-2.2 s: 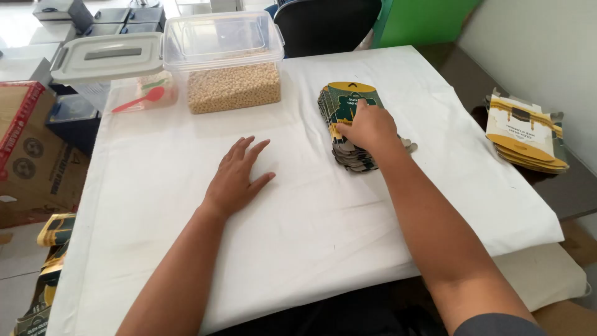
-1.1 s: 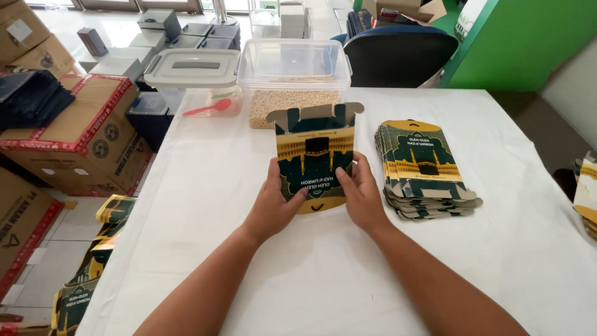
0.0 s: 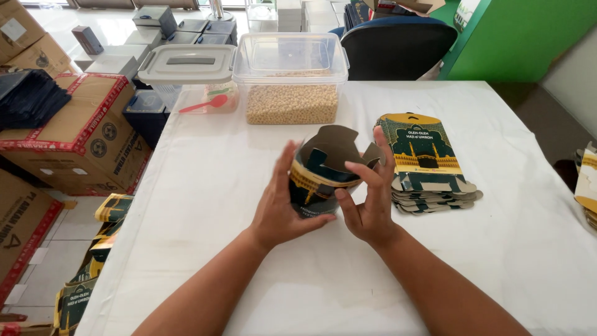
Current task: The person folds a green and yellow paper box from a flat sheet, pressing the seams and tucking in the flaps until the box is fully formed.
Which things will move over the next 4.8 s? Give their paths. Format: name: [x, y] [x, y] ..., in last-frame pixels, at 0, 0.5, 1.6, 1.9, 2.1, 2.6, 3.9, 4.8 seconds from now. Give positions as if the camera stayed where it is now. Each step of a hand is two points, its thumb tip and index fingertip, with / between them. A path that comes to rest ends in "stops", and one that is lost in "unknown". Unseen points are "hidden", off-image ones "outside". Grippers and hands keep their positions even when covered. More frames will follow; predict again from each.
green and yellow paper box: [326, 177] [322, 190] [317, 181] [324, 181] [322, 181] [323, 181] [332, 179] [321, 171]
left hand: [331, 219]/[287, 140] [309, 209]/[316, 191] [325, 228]/[330, 201] [323, 213]/[320, 192] [319, 212]/[317, 192] [318, 211]/[320, 201] [329, 234]/[335, 212] [329, 208]/[316, 180]
right hand: [340, 187]/[349, 164] [339, 198]/[330, 177] [338, 227]/[339, 193] [330, 211]/[336, 191] [331, 206]/[329, 192] [329, 206]/[328, 198] [344, 210]/[344, 192] [327, 229]/[329, 190]

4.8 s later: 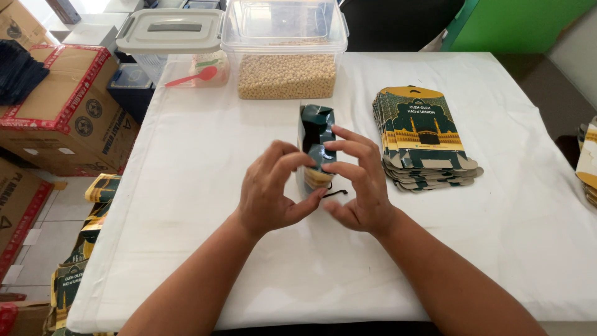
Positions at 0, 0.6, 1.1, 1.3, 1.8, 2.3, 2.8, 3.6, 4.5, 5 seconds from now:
green and yellow paper box: [317, 149] [322, 154] [317, 148] [319, 148] [322, 151] [311, 154] [307, 154] [315, 142] [305, 151] [313, 162]
left hand: [326, 188]/[312, 159] [305, 168]/[296, 149] [309, 170]/[317, 157] [321, 182]/[321, 157] [318, 180]/[314, 158] [303, 172]/[315, 163] [317, 180]/[317, 164] [299, 155]/[290, 140] [326, 199]/[292, 110] [329, 206]/[319, 155]
right hand: [324, 211]/[326, 170] [352, 176]/[351, 146] [315, 168]/[325, 167] [325, 160]/[328, 167] [327, 163]/[331, 174] [329, 168]/[320, 150] [319, 170]/[317, 159] [338, 154]/[342, 132] [314, 192]/[332, 145] [333, 198]/[323, 171]

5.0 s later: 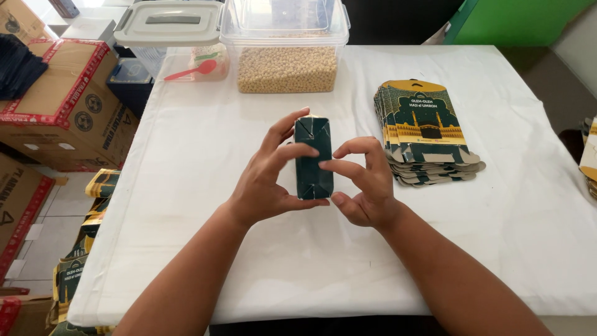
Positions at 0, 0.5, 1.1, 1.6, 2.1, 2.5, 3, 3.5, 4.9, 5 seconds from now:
green and yellow paper box: [313, 157] [325, 166] [308, 152] [318, 156] [320, 160] [319, 142] [320, 154] [317, 160] [318, 119] [323, 125]
left hand: [329, 202]/[319, 150] [338, 208]/[328, 174] [332, 186]/[308, 154] [334, 192]/[306, 165] [336, 201]/[314, 163] [336, 203]/[326, 139] [316, 178]/[299, 144] [317, 191]/[307, 153] [295, 137]/[247, 104] [302, 145]/[229, 97]
right hand: [333, 193]/[323, 167] [344, 168]/[341, 151] [329, 172]/[333, 163] [329, 164]/[341, 134] [323, 170]/[341, 134] [319, 168]/[351, 121] [328, 172]/[350, 128] [318, 186]/[335, 151] [346, 143]/[376, 110] [346, 143]/[379, 107]

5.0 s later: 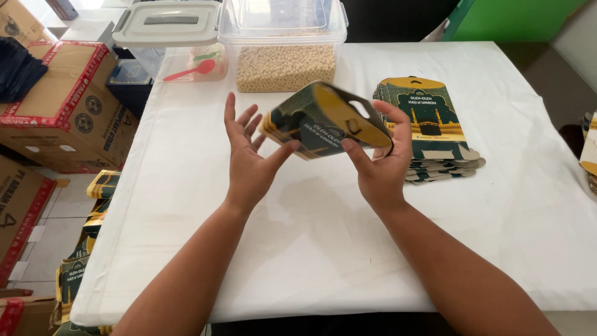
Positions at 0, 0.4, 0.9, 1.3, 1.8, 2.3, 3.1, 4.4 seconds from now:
green and yellow paper box: [322, 123] [306, 150] [297, 147] [297, 142] [315, 165] [313, 156] [314, 161] [308, 157]
left hand: [301, 144]/[228, 97] [320, 170]/[253, 99] [321, 178]/[268, 98] [311, 164]/[271, 102] [321, 182]/[311, 127] [331, 192]/[296, 118] [299, 159]/[307, 142] [299, 159]/[288, 141]
right hand: [345, 141]/[378, 105] [328, 152]/[342, 116] [341, 152]/[325, 129] [336, 142]/[337, 139] [344, 179]/[323, 157] [338, 177]/[349, 125] [339, 152]/[332, 144] [316, 164]/[331, 136]

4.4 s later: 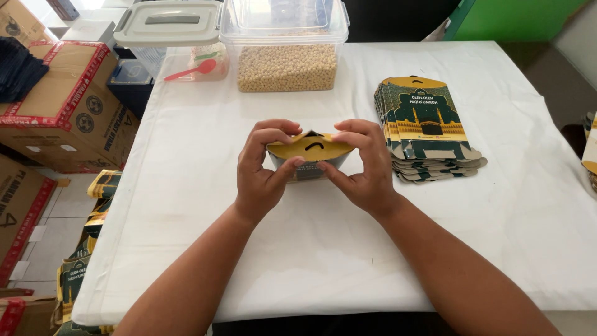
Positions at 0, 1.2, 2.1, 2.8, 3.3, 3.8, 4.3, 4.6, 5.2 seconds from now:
green and yellow paper box: [311, 156] [313, 159] [311, 157] [311, 129] [216, 144] [43, 213] [106, 220] [112, 218] [108, 226]
left hand: [302, 158]/[290, 139] [293, 149]/[275, 114] [294, 155]/[303, 122] [298, 155]/[284, 118] [203, 175]/[161, 136] [11, 243]/[3, 242] [98, 249]/[93, 239] [114, 243]/[101, 238] [99, 242]/[90, 234]
right hand: [319, 163]/[334, 134] [336, 151]/[328, 128] [343, 150]/[318, 134] [322, 138]/[320, 131] [333, 139]/[325, 129] [329, 147]/[319, 148] [329, 147]/[320, 149] stops

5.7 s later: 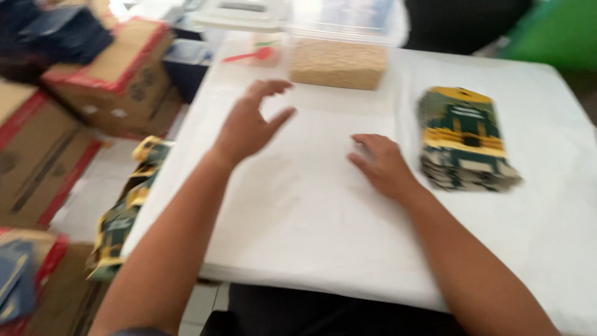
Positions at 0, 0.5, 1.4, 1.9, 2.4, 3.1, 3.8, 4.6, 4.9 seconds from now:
green and yellow paper box: [468, 129] [463, 129] [346, 137] [364, 122] [365, 120] [364, 136] [357, 129] [373, 129] [373, 129]
left hand: [292, 111]/[289, 83] [353, 163]/[354, 144] [326, 130]/[332, 125] [350, 132]/[345, 117] [365, 158]/[339, 92] [357, 153]/[363, 134] [356, 125]/[352, 99] [370, 155]/[371, 127] [368, 155]/[375, 143]
right hand: [351, 152]/[353, 139] [434, 138]/[470, 131] [386, 125]/[383, 123] [387, 133]/[391, 104] [385, 146]/[406, 99] [384, 146]/[385, 118] [387, 150]/[381, 128] [377, 154]/[384, 136] [378, 154]/[378, 141]

